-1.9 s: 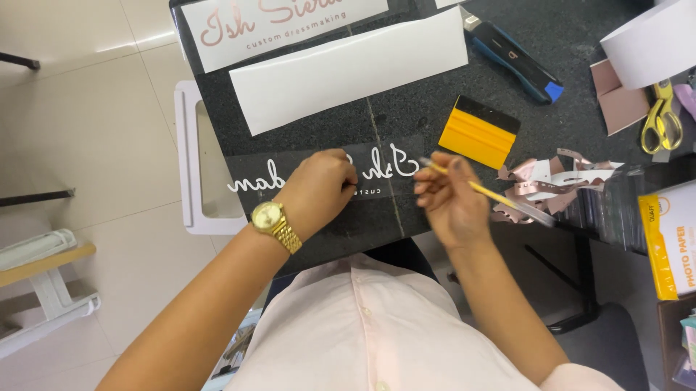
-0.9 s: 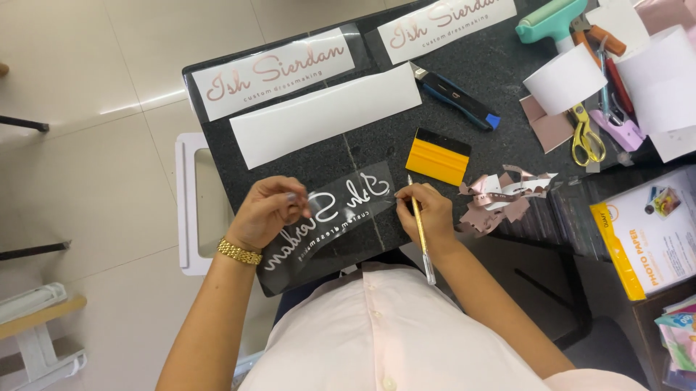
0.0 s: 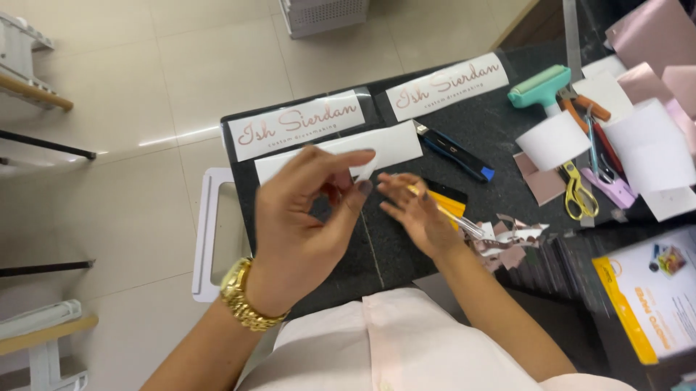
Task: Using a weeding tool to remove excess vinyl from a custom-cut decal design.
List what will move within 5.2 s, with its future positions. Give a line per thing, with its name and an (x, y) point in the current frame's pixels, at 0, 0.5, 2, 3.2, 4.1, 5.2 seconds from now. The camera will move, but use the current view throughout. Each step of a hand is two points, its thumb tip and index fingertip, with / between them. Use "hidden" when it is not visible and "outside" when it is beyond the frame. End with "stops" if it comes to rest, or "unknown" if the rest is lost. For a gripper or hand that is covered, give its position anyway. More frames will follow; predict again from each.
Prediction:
clear transfer sheet with lettering: (364, 179) (307, 118) (338, 174) stops
white backing paper strip: (339, 152) (339, 152) (339, 152) (327, 176) (325, 177) (331, 175)
yellow weeding pen: (446, 213) (441, 167) (396, 230) (369, 240) stops
orange and black squeegee: (448, 202) (448, 202) (448, 202) (360, 176) (341, 190) (397, 169)
left hand: (365, 182)/(374, 160) (226, 83)/(199, 54) (283, 215)/(274, 220) (330, 233)/(345, 171) (327, 233)/(341, 171) (326, 239)/(344, 171)
right hand: (422, 194)/(401, 179) (388, 167)/(396, 155) (388, 208)/(401, 208) (353, 185)/(371, 157) (340, 203)/(354, 172) (395, 170)/(421, 148)

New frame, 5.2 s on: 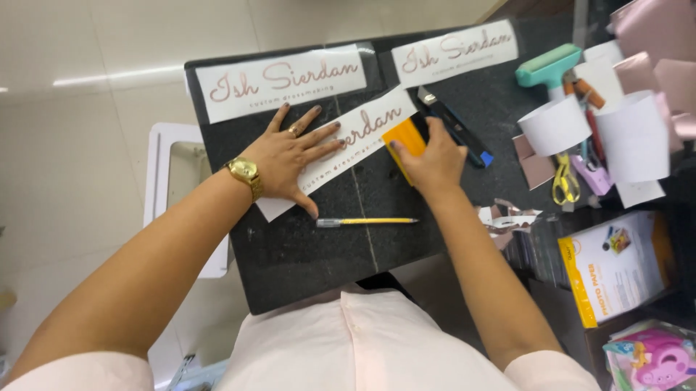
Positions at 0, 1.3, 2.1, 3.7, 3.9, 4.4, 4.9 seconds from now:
clear transfer sheet with lettering: (337, 151) (334, 152) (322, 143) (93, 61) (188, 76) (380, 106) (324, 207)
white backing paper strip: (337, 151) (335, 151) (325, 142) (336, 113) (343, 114) (352, 113) (352, 113)
yellow weeding pen: (368, 222) (368, 222) (368, 222) (368, 222) (368, 222) (357, 221) (471, 232)
orange and black squeegee: (408, 147) (407, 146) (446, 172) stops
left hand: (320, 221)/(340, 143) (319, 220)/(338, 144) (355, 157)/(348, 130) outside unknown
right hand: (396, 145)/(427, 122) (394, 144)/(425, 123) (388, 132)/(417, 102) (431, 109)/(427, 95) (434, 104)/(428, 94) (389, 238)/(397, 223) (481, 258)/(479, 265)

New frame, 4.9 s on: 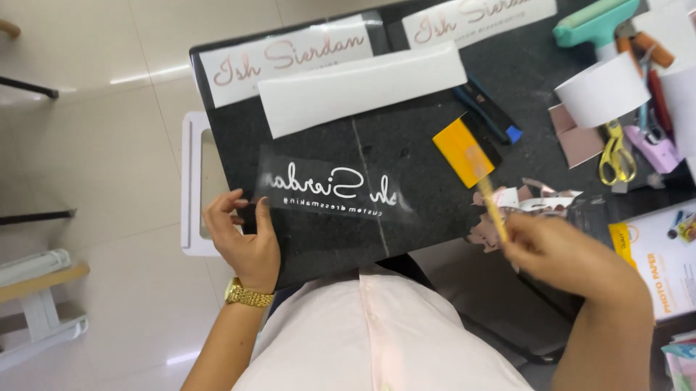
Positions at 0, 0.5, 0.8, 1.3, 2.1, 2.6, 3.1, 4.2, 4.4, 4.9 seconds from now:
yellow weeding pen: (495, 215) (433, 237) (438, 222) (460, 223) (430, 227) (426, 231) (414, 249) (422, 238) (421, 239) (402, 261)
left hand: (259, 197)/(245, 193) (252, 210)/(252, 206) (217, 207)/(214, 198) (364, 204)/(367, 195) (362, 196)/(360, 193) (367, 202)/(366, 198) stops
right hand: (505, 244)/(503, 252) (416, 221)/(423, 218) (423, 203)/(432, 203) (441, 199)/(445, 197) (379, 207)/(387, 210) (379, 206)/(384, 210) (379, 212)/(378, 217) (382, 206)/(383, 213) (382, 207)/(383, 213) (375, 214)/(373, 221)

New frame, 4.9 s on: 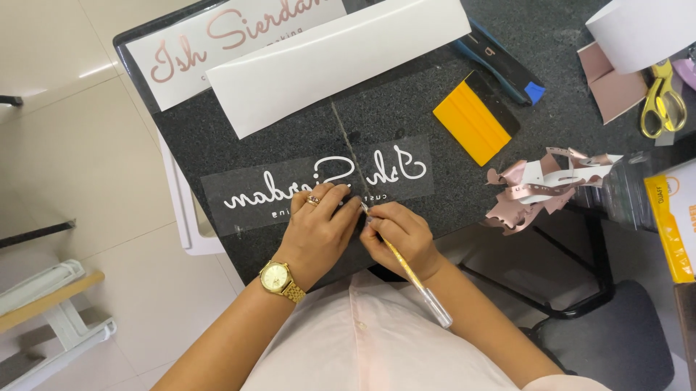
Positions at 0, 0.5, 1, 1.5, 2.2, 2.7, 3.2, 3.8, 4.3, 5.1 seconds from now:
clear transfer sheet with lettering: (318, 185) (317, 185) (317, 186) (318, 190) (318, 200) stops
yellow weeding pen: (408, 268) (429, 240) (456, 219) (438, 223) (427, 233) (425, 240) (424, 240) (425, 242) stops
left hand: (358, 207)/(360, 201) (348, 201)/(356, 199) (339, 198)/(352, 188) (323, 193)/(321, 190) (344, 201)/(341, 191) (345, 202)/(342, 192) (345, 200)/(341, 191) stops
right hand: (371, 215)/(369, 224) (378, 206)/(383, 215) (389, 202)/(395, 199) (370, 199)/(378, 199) (368, 203)/(372, 207) (366, 208)/(373, 215) (366, 209)/(372, 216) (368, 212)/(372, 217) stops

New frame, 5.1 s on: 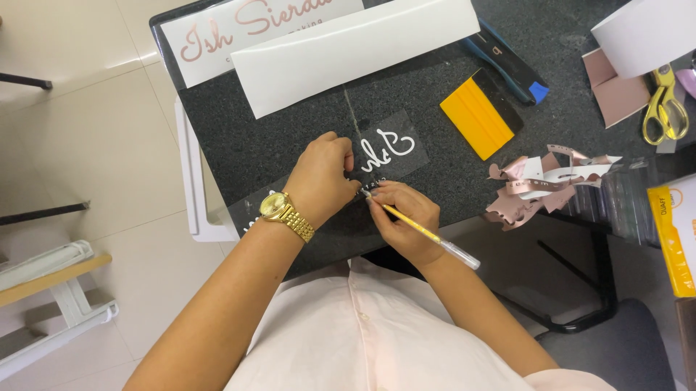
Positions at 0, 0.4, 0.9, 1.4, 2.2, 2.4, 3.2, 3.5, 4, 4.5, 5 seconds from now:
clear transfer sheet with lettering: (326, 182) (324, 183) (326, 184) (326, 190) (312, 181) (315, 178) (328, 184) stops
yellow weeding pen: (422, 230) (425, 219) (434, 210) (453, 192) (469, 171) (469, 170) (473, 167) (485, 176) (489, 183) stops
left hand: (352, 183)/(345, 172) (352, 183)/(347, 173) (349, 184)/(351, 182) (346, 193)/(347, 174) (333, 174)/(343, 166) (330, 171)/(341, 165) (276, 127)/(281, 123) (382, 186)/(378, 172) (399, 182)/(398, 169) stops
right hand: (369, 197)/(372, 200) (369, 193)/(376, 196) (369, 189)/(376, 193) (383, 183)/(390, 184) (419, 170)/(420, 177) (411, 170)/(414, 174) (423, 161)/(421, 167) (430, 163)/(426, 167) (426, 171)/(424, 172) stops

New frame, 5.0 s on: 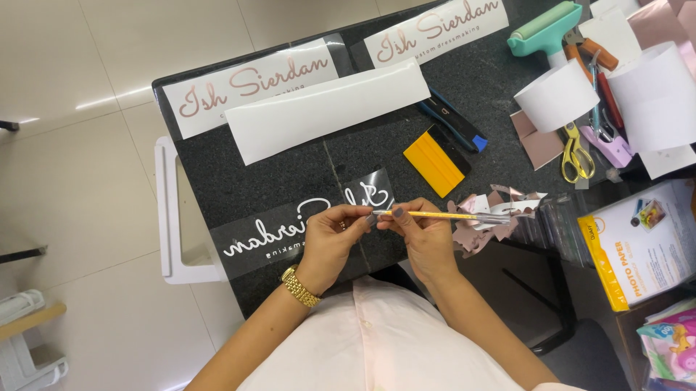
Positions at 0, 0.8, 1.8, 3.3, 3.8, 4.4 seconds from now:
yellow weeding pen: (444, 215) (483, 222) (440, 253) (488, 243) (532, 206) (517, 208)
left hand: (373, 219)/(372, 209) (371, 218)/(371, 209) (375, 218)/(376, 217) (373, 221)/(377, 218) (373, 226)/(375, 224) (372, 232)/(375, 231)
right hand: (393, 207)/(394, 208) (420, 207)/(425, 193) (381, 221)/(392, 219) (483, 215)/(484, 212) (500, 190)/(498, 188) (489, 197)/(485, 190)

